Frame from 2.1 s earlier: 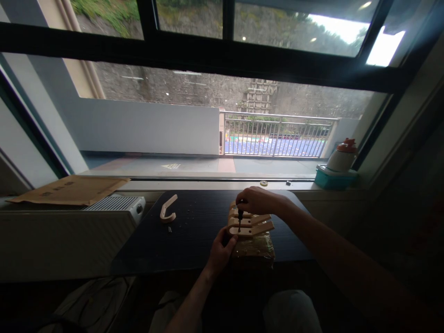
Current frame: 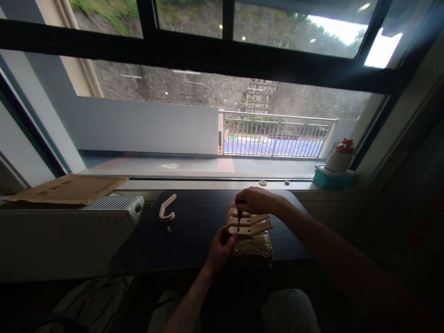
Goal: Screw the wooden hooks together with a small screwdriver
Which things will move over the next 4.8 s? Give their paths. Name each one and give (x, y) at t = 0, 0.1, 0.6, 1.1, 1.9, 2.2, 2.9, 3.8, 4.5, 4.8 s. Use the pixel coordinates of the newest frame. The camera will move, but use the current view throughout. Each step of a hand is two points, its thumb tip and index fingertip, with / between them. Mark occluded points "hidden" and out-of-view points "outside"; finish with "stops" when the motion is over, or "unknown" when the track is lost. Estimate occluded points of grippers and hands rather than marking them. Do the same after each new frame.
small black screwdriver: (239, 214) (239, 214) (240, 213) (240, 212) (240, 212) (239, 208) (267, 189) (292, 222) (275, 212) (236, 203)
wooden hook rack assembly: (248, 223) (248, 223) (248, 223) (248, 223) (248, 222) (246, 216) (248, 205) (246, 205) (235, 217) (234, 218)
left hand: (236, 235)/(234, 227) (236, 235)/(233, 227) (236, 235)/(234, 227) (235, 235)/(233, 227) (244, 247)/(234, 227) (246, 239)/(234, 223) (230, 211)/(231, 209) (237, 214)/(235, 209) (224, 230)/(221, 225) (224, 231)/(222, 225)
right hand: (239, 207)/(237, 208) (241, 209)/(234, 208) (240, 206)/(238, 208) (239, 204)/(237, 206) (240, 204)/(235, 202) (237, 202)/(231, 195) (269, 183)/(267, 173) (291, 224)/(286, 215) (270, 215)/(264, 209) (234, 197)/(232, 199)

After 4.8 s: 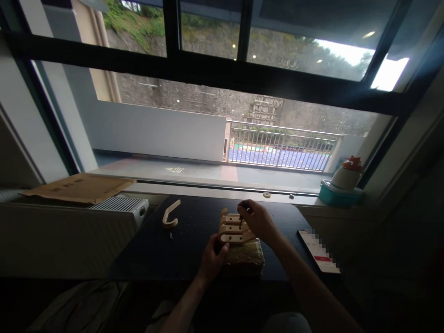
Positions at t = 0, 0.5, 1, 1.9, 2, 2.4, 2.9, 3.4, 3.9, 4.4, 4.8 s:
small black screwdriver: (242, 215) (234, 223) (233, 224) (233, 225) (234, 225) (234, 225) (232, 224) stops
right hand: (240, 208)/(238, 210) (231, 214)/(233, 220) (232, 214)/(234, 220) (231, 216)/(235, 223) (232, 218)/(236, 223) (233, 218)/(235, 222) (231, 218)/(232, 221) (231, 217)/(232, 220) (235, 214)/(235, 208) (233, 218)/(231, 209) (235, 218)/(232, 210)

